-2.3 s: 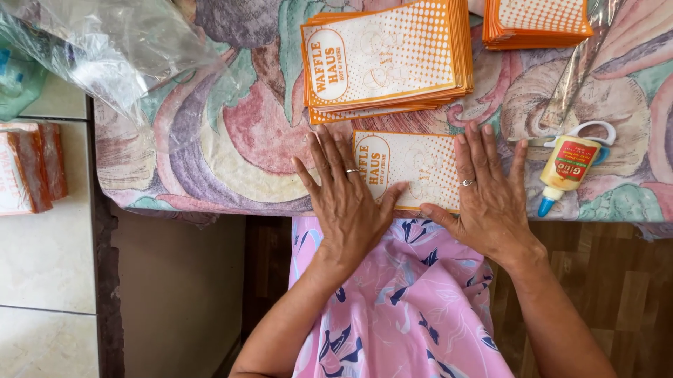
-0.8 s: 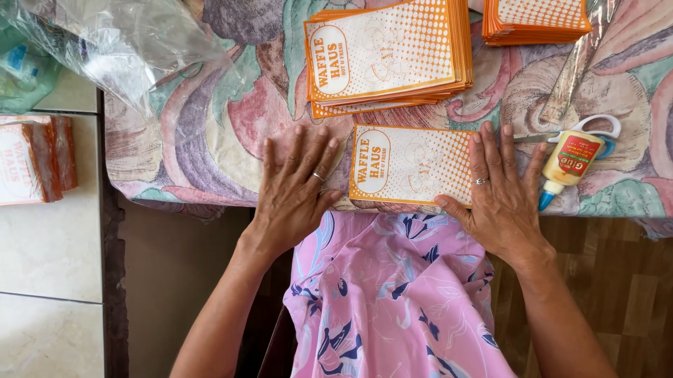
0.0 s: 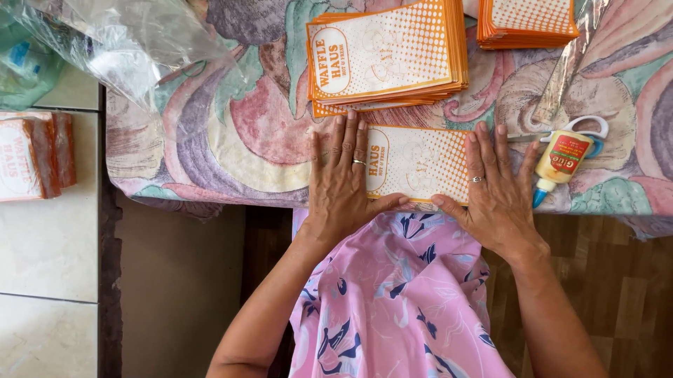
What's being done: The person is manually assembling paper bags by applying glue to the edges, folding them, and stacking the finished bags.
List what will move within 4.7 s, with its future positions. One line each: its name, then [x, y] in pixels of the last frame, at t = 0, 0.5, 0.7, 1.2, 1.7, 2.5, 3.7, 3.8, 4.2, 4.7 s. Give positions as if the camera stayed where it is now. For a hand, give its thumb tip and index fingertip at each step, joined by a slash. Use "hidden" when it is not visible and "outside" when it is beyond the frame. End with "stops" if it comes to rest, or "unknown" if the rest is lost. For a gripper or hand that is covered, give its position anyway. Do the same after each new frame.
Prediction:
orange and white Waffle Haus paper bag: [410, 165] [415, 165] [415, 165] [415, 167] [385, 208] [247, 112] [235, 110] stops
orange and white Waffle Haus paper bag: [381, 50] [381, 50] [381, 50] [381, 50] [381, 50] [378, 46] [393, 153] stops
left hand: [412, 198]/[366, 121] [358, 191]/[339, 140] [334, 194]/[338, 146] [400, 215]/[419, 184] [348, 216]/[348, 186] [249, 90]/[245, 60] [377, 181]/[377, 177] [376, 179]/[377, 181] [382, 190]/[379, 166] [437, 208]/[439, 177]
right hand: [433, 199]/[472, 135] [454, 199]/[481, 146] [454, 199]/[480, 146] [429, 233]/[457, 182] [498, 209]/[498, 187] [409, 96]/[406, 63] [432, 182]/[434, 171] [444, 192]/[448, 163] [480, 182]/[454, 173] [469, 169]/[444, 140]

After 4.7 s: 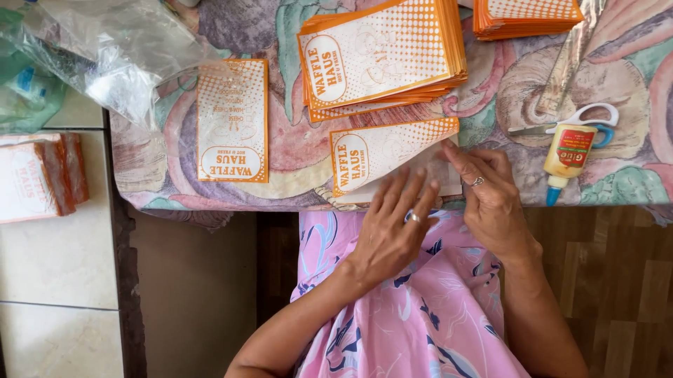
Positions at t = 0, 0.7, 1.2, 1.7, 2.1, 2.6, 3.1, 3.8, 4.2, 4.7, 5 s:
orange and white Waffle Haus paper bag: [395, 160] [391, 139] [390, 137] [387, 128] [395, 122] [393, 122] [392, 122] [386, 127] [387, 125] stops
yellow glue bottle with blue tip: [568, 155] [567, 154] [526, 129] [533, 138] stops
left hand: [438, 213]/[438, 183] [427, 165]/[429, 122] [432, 172]/[430, 116] [436, 154]/[443, 116] [440, 141]/[451, 116] [459, 121]/[454, 117] [461, 118]/[448, 112] [433, 175]/[444, 151] [446, 172]/[457, 151] [447, 205]/[457, 152] [445, 213]/[458, 152]
right hand: [469, 171]/[442, 143] [549, 163]/[571, 151] [515, 129]/[545, 113] [452, 189]/[451, 168] [425, 220]/[432, 188] [427, 218]/[433, 187] [429, 217]/[431, 188] [473, 189]/[471, 173] [462, 190]/[465, 185] [468, 189]/[464, 187] [457, 194]/[469, 183]

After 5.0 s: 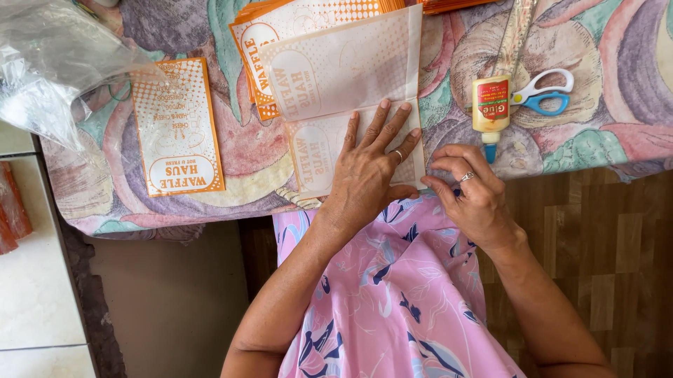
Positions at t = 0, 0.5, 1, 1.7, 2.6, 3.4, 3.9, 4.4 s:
orange and white Waffle Haus paper bag: [350, 109] [350, 109] [351, 109] [350, 110] [351, 122] [351, 126] [353, 136] [353, 145]
yellow glue bottle with blue tip: [491, 109] [491, 109] [488, 108] [456, 127] [466, 133] [459, 106] [462, 179] [465, 182]
left hand: [415, 196]/[419, 133] [417, 206]/[420, 133] [397, 161]/[404, 138] [392, 181]/[390, 128] [386, 173]/[380, 122] [387, 195]/[379, 117] [391, 211]/[380, 118] [388, 186]/[378, 120]
right hand: [422, 177]/[432, 164] [417, 191]/[436, 161] [466, 119]/[506, 86] [441, 132]/[462, 114] [453, 136]/[470, 126] [452, 109]/[466, 97] [453, 181]/[471, 168] [453, 182]/[473, 170]

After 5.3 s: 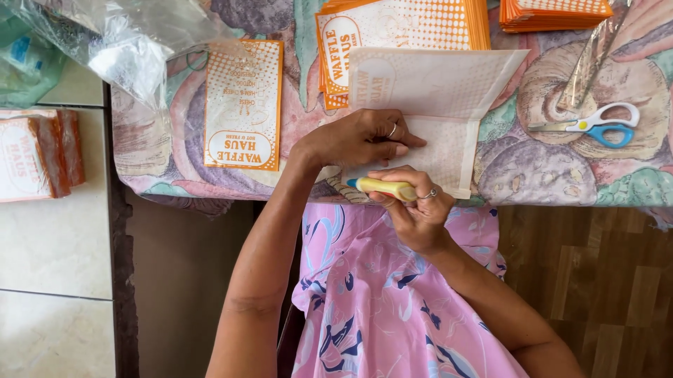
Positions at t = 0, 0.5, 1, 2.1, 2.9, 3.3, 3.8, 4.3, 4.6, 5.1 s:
orange and white Waffle Haus paper bag: [415, 121] [412, 146] [422, 148] [414, 150] [414, 149] [414, 149] [413, 149] [412, 149] [419, 156] [441, 199]
yellow glue bottle with blue tip: [386, 188] [554, 141] [556, 134] stops
left hand: [406, 150]/[420, 142] [422, 203]/[405, 207] [362, 192]/[364, 189] [350, 180]/[362, 179] [350, 182]/[362, 176] [356, 181]/[361, 175] [362, 176]/[360, 175] [374, 189]/[365, 164] [363, 186]/[363, 175] [370, 209]/[370, 202]
right hand: [372, 192]/[385, 183] [548, 129]/[588, 112] [523, 172]/[522, 172] [459, 190]/[454, 195] [457, 188]/[453, 194] [458, 190]/[457, 193] [472, 180]/[466, 183] [455, 191]/[456, 184] [480, 192]/[483, 188] [504, 218]/[519, 206]

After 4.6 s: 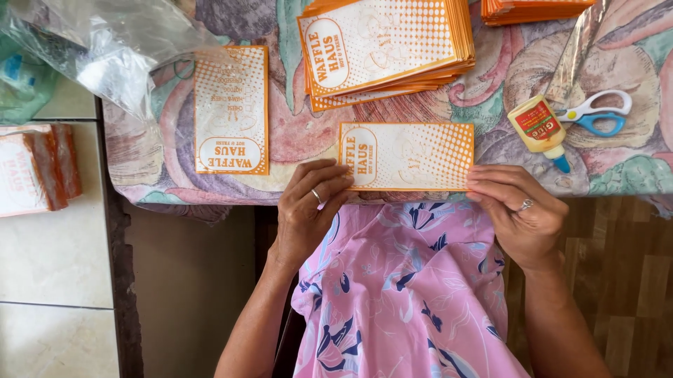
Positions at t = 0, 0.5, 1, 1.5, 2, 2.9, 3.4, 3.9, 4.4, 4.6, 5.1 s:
orange and white Waffle Haus paper bag: [406, 156] [426, 199] [424, 210] [421, 220] [411, 143] [395, 149] [394, 150] [388, 151] [394, 150] stops
left hand: [351, 188]/[350, 177] [357, 211]/[356, 204] [356, 218]/[356, 208] [351, 219]/[351, 212] [332, 173]/[337, 174] [336, 175]/[328, 171] [331, 175]/[331, 167] [442, 148]/[437, 108] [325, 147]/[319, 117] [437, 157]/[431, 119] [414, 200]/[346, 111]
right hand: [468, 190]/[471, 186] [492, 215]/[506, 202] [493, 222]/[508, 209] [496, 226]/[502, 217] [484, 194]/[480, 194] [442, 187]/[441, 181] [441, 186]/[455, 117] [454, 185]/[454, 117] [441, 188]/[455, 117] [442, 187]/[453, 117] [446, 191]/[459, 117]

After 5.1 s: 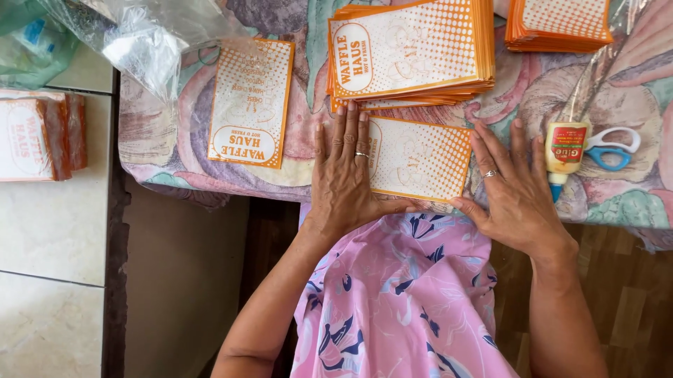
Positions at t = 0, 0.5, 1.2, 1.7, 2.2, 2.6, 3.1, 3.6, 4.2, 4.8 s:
orange and white Waffle Haus paper bag: [407, 159] [407, 164] [259, 121] [247, 98] [265, 102] stops
orange and white Waffle Haus paper bag: [404, 47] [404, 47] [404, 47] [404, 47] [425, 90] [427, 66] [414, 158] stops
left hand: [421, 209]/[366, 114] [395, 212]/[406, 160] [227, 127]/[216, 106] [245, 102]/[215, 98] [289, 123]/[274, 115] [363, 142]/[360, 134] [419, 200]/[417, 181] [420, 187]/[413, 186] [419, 187]/[408, 186] [464, 195]/[474, 188]
right hand: [453, 203]/[474, 133] [460, 219]/[463, 165] [470, 200]/[473, 170] [475, 122]/[475, 102] [480, 105]/[466, 113] [471, 85]/[473, 82] [485, 207]/[483, 169] [507, 204]/[499, 175] [509, 199]/[485, 190] [497, 189]/[478, 158]

